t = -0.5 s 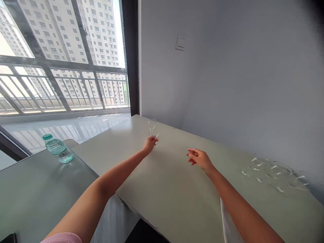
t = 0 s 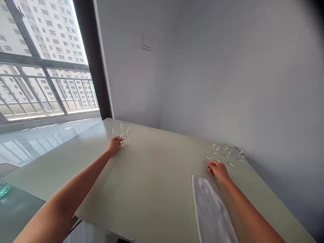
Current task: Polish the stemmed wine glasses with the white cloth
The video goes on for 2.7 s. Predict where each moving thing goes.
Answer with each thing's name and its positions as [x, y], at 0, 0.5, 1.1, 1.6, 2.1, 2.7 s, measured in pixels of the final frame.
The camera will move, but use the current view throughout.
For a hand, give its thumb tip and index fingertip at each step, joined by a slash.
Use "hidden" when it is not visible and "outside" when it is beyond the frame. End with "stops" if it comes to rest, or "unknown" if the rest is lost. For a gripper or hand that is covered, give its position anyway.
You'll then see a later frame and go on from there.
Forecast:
clear stemmed wine glass: [215, 151] [214, 151] [153, 151] [108, 146] stops
clear stemmed wine glass: [225, 154] [225, 154] [225, 154] [225, 154] [228, 153] [183, 148]
left hand: [123, 139]/[122, 139] [117, 144]/[117, 140] [155, 158]/[156, 158] [115, 149]/[115, 149] [114, 148]/[114, 148] [113, 154]/[112, 150]
right hand: [207, 164]/[206, 163] [206, 155]/[207, 154] [150, 160]/[151, 151] [194, 164]/[194, 161] [219, 157]/[222, 155] [175, 155]/[175, 152]

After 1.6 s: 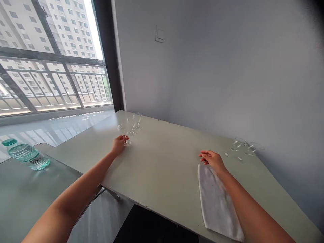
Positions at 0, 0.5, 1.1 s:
clear stemmed wine glass: [234, 147] [238, 147] [193, 138]
right hand: [202, 154]/[202, 152] [228, 151]/[232, 149] [184, 144]/[184, 142]

